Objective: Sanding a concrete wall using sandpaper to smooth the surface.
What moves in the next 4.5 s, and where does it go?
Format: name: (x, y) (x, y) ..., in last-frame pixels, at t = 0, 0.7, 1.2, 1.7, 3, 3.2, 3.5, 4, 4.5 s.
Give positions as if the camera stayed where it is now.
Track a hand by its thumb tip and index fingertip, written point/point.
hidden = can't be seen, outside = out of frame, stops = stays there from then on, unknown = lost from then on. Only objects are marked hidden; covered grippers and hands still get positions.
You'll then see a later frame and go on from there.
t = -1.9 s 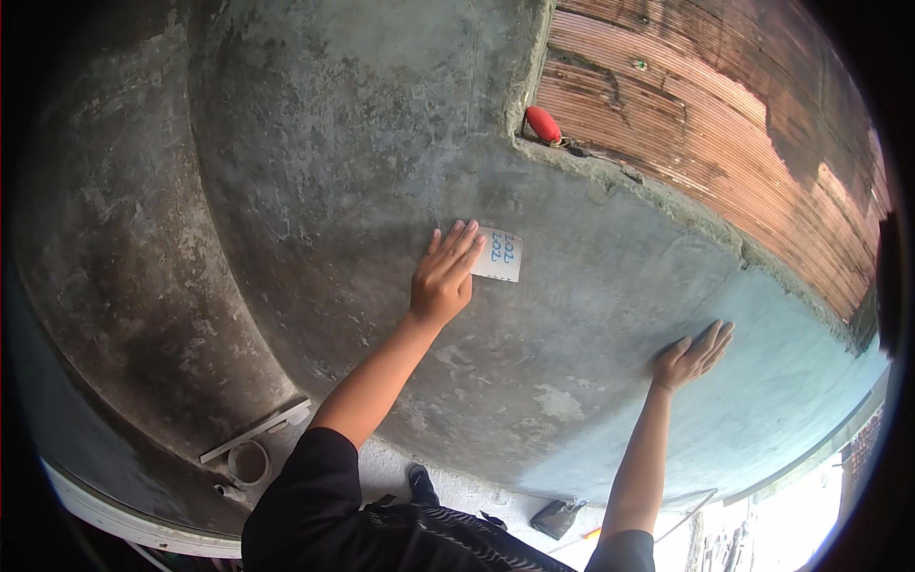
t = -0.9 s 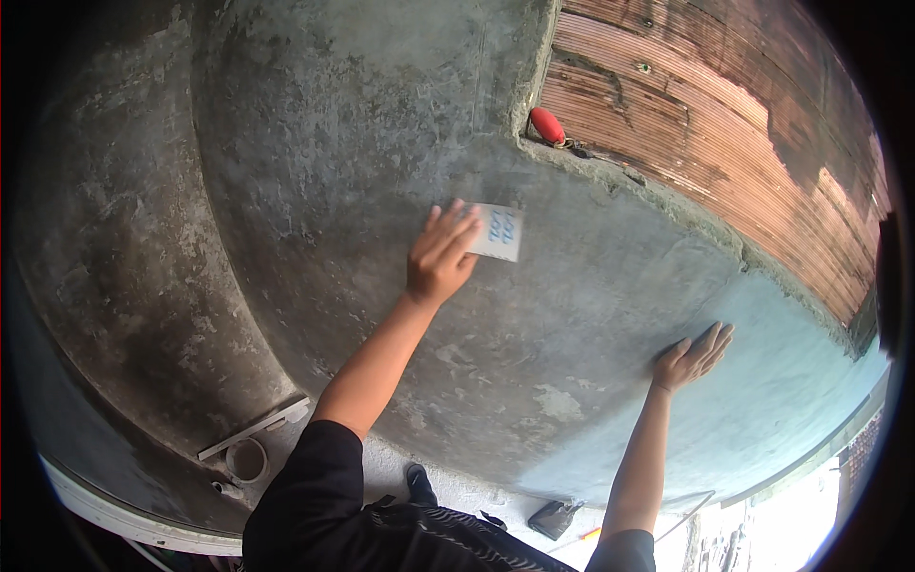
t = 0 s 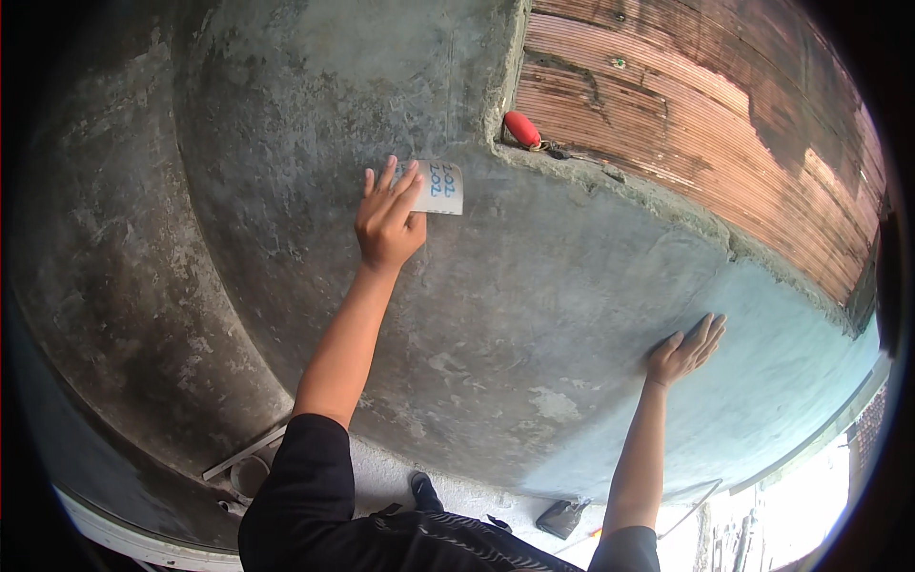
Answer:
white-backed sandpaper sheet with blue print: (435, 187) (409, 183) (506, 222) (469, 211) (394, 220) stops
left hand: (413, 204)/(427, 178) (389, 208)/(396, 180) (472, 244)/(493, 211) (447, 242)/(460, 213) (399, 260)/(388, 231) (402, 256)/(390, 227) (401, 259)/(390, 229) (404, 262)/(393, 233) (397, 255)/(384, 229)

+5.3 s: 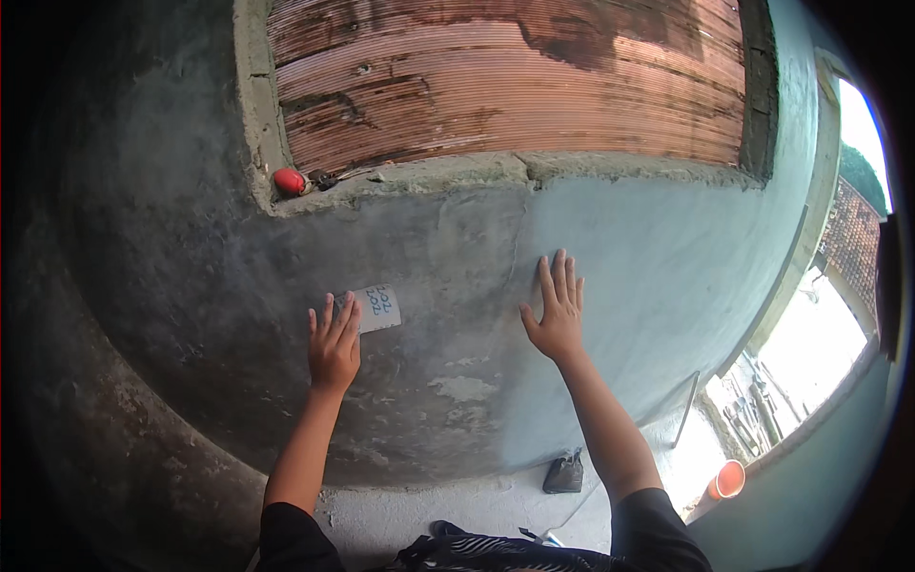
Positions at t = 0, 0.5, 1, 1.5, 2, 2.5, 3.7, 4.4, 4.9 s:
white-backed sandpaper sheet with blue print: (372, 309) (338, 310) (380, 281) (422, 284) (435, 280) (426, 283) (398, 281) (476, 259) (416, 285)
left hand: (346, 327)/(348, 299) (315, 323)/(323, 302) (251, 324)/(250, 295) (223, 321)/(221, 292) (220, 320)/(215, 297) (224, 320)/(214, 298) (219, 305)/(209, 275) stops
right hand: (527, 305)/(544, 257) (406, 354)/(400, 300) (384, 310)/(368, 286) (429, 310)/(420, 286) (436, 308)/(427, 284) (433, 308)/(423, 283) (409, 305)/(395, 282) (463, 296)/(461, 267) (438, 307)/(431, 283)

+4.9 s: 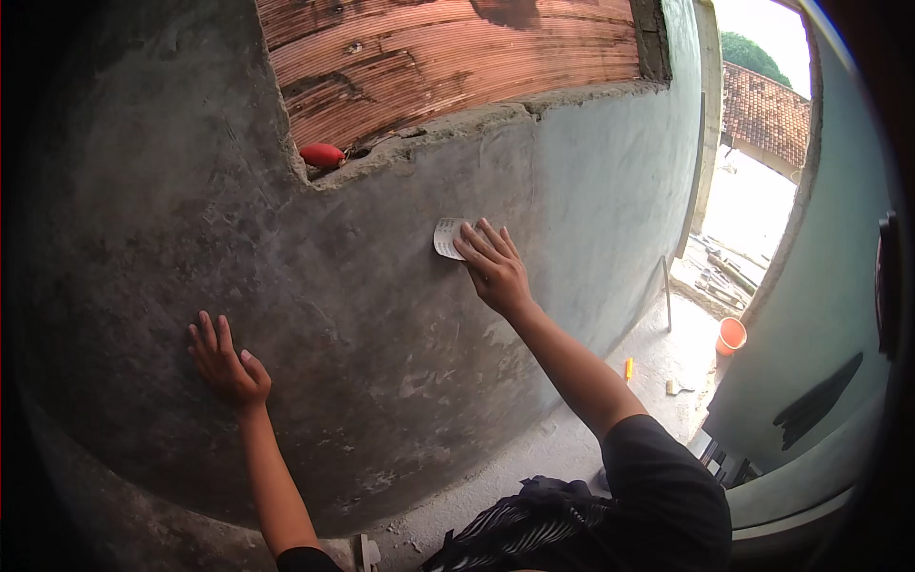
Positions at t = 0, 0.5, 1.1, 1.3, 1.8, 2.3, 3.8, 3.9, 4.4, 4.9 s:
white-backed sandpaper sheet with blue print: (453, 239) (543, 195) (508, 230) (530, 199) (523, 195) (511, 213) (523, 204) (515, 199) (512, 210) (501, 219)
left hand: (239, 350)/(219, 314) (272, 362)/(243, 335) (297, 341)/(260, 315) (302, 339)/(262, 321) (299, 339)/(262, 317) stops
right hand: (480, 252)/(470, 229) (533, 231)/(531, 206) (524, 245)/(517, 223) (535, 223)/(533, 199) (531, 222)/(526, 197) (526, 235)/(515, 212) (528, 228)/(522, 205) (523, 226)/(517, 201) (521, 234)/(518, 208) (513, 244)/(509, 217)

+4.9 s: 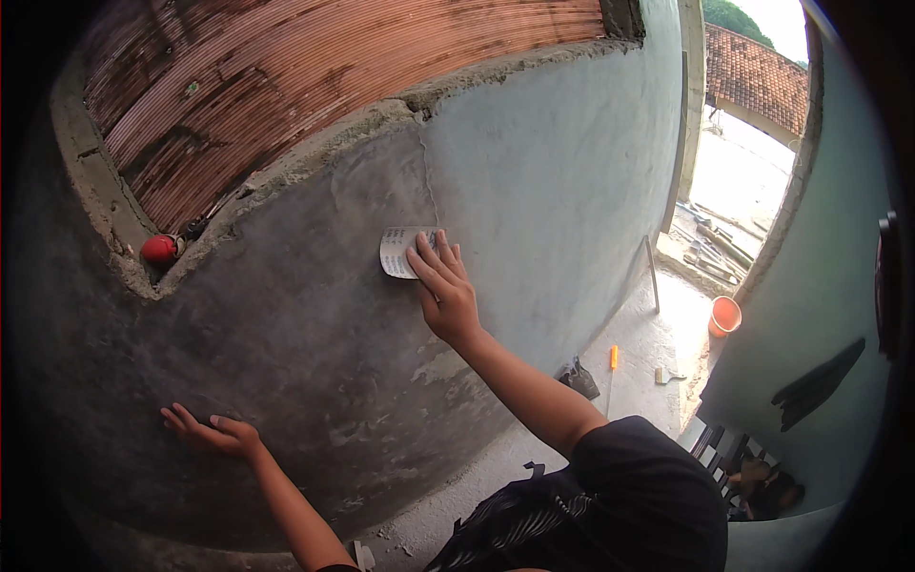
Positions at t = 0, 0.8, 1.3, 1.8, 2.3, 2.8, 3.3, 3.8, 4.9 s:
white-backed sandpaper sheet with blue print: (406, 252) (468, 286) (440, 291) (417, 287) (437, 273) (435, 283) (420, 270) (397, 243) (393, 257)
right hand: (425, 279)/(414, 249) (466, 317)/(463, 290) (454, 314)/(448, 288) (439, 306)/(421, 285) (444, 301)/(431, 278) (458, 293)/(443, 272) (445, 283)/(425, 265) (431, 250)/(407, 233) (431, 256)/(406, 240)

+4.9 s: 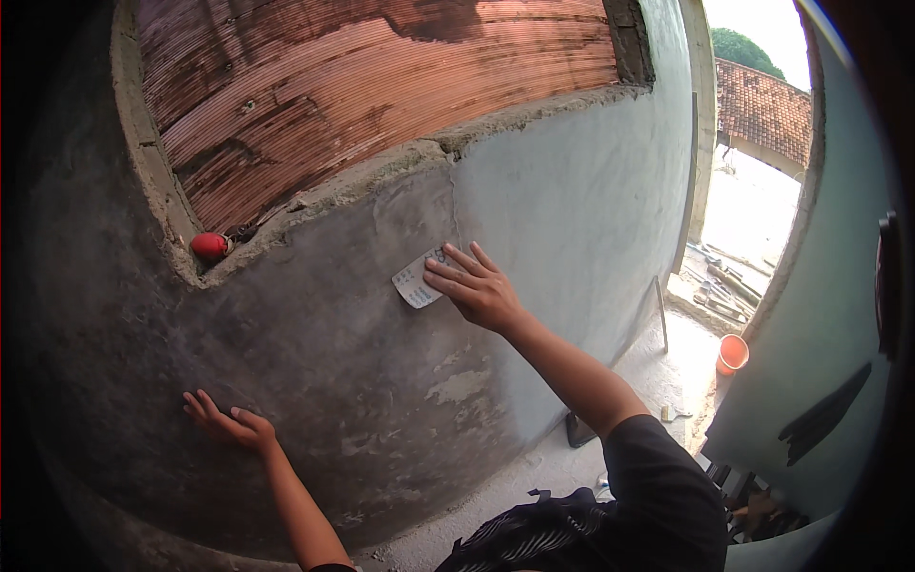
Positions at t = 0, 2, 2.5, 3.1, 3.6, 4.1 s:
white-backed sandpaper sheet with blue print: (420, 280) (458, 232) (466, 252) (430, 312) (435, 323) (433, 321)
right hand: (454, 282)/(433, 265) (467, 267)/(454, 244) (474, 284)/(465, 260) (456, 326)/(444, 304) (459, 336)/(446, 314) (460, 328)/(447, 307)

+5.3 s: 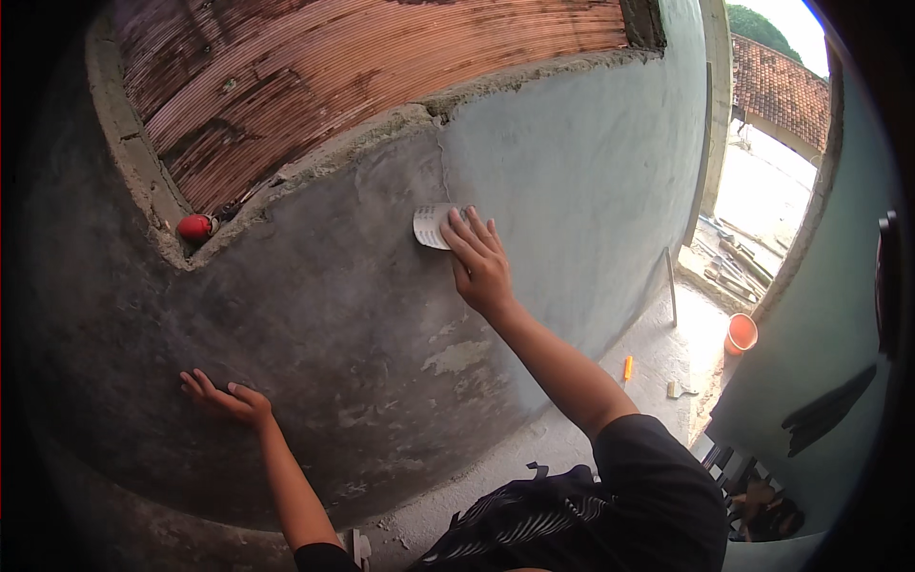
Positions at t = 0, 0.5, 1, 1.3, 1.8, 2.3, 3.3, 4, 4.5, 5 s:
white-backed sandpaper sheet with blue print: (436, 226) (401, 274) (398, 271) (285, 288) (174, 341) (145, 364) (158, 360) (210, 378) (212, 386) (208, 420)
left hand: (224, 385)/(193, 369) (380, 337)/(384, 304) (402, 302)/(411, 277) (280, 321)/(282, 294) (192, 374)/(179, 348) (170, 382)/(153, 360) (174, 374)/(152, 360) (231, 392)/(213, 377) (251, 387)/(215, 383) (237, 414)/(209, 426)
right hand: (457, 256)/(443, 229) (425, 292)/(406, 271) (429, 293)/(412, 272) (452, 260)/(431, 229) (373, 231)/(348, 197) (363, 236)/(349, 195) unknown

